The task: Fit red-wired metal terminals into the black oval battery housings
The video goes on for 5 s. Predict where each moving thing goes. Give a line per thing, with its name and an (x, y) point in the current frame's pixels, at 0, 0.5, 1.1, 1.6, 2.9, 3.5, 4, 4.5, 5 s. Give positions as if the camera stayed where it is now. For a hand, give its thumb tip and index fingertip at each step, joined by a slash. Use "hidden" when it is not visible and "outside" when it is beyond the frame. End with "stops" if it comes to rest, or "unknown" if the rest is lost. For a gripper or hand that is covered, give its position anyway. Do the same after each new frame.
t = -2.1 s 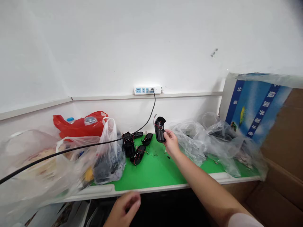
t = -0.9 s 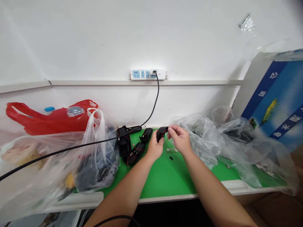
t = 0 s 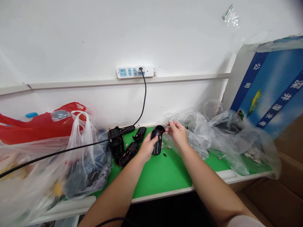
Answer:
black oval battery housing with red wire: (158, 140) (153, 137) (148, 135) (143, 135) (150, 140) stops
left hand: (160, 136)/(158, 134) (155, 134)/(154, 132) (147, 130)/(149, 130) (146, 130)/(145, 131) (152, 136)/(150, 133) (153, 137)/(149, 133) (154, 137)/(147, 126) (155, 140)/(149, 129) (155, 137)/(152, 133)
right hand: (170, 122)/(169, 125) (165, 127)/(164, 127) (158, 140)/(155, 134) (154, 152)/(152, 150) (164, 158)/(163, 154) (163, 158)/(163, 153) (156, 138)/(152, 135) (155, 140)/(151, 138) (161, 137)/(158, 138)

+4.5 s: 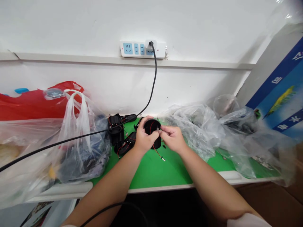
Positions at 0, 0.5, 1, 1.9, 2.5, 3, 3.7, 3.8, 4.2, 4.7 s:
small black plastic piece: (164, 146) (164, 146) (165, 140) (167, 127) (166, 124) (165, 127) (163, 129) (163, 129) (162, 129) hidden
left hand: (158, 132)/(152, 119) (159, 128)/(155, 124) (157, 130)/(158, 122) (158, 129)/(155, 125) (159, 129)/(154, 125) (160, 128)/(154, 122) (162, 130)/(155, 124) (162, 130)/(155, 124) (161, 129)/(154, 120) (157, 127)/(151, 121)
right hand: (159, 132)/(153, 129) (164, 129)/(161, 130) (165, 148)/(167, 148) (167, 130)/(165, 123) (167, 127)/(165, 123) (166, 128)/(163, 122) (164, 129)/(162, 128) (164, 129)/(162, 128) (163, 129)/(161, 128) (157, 131)/(156, 136)

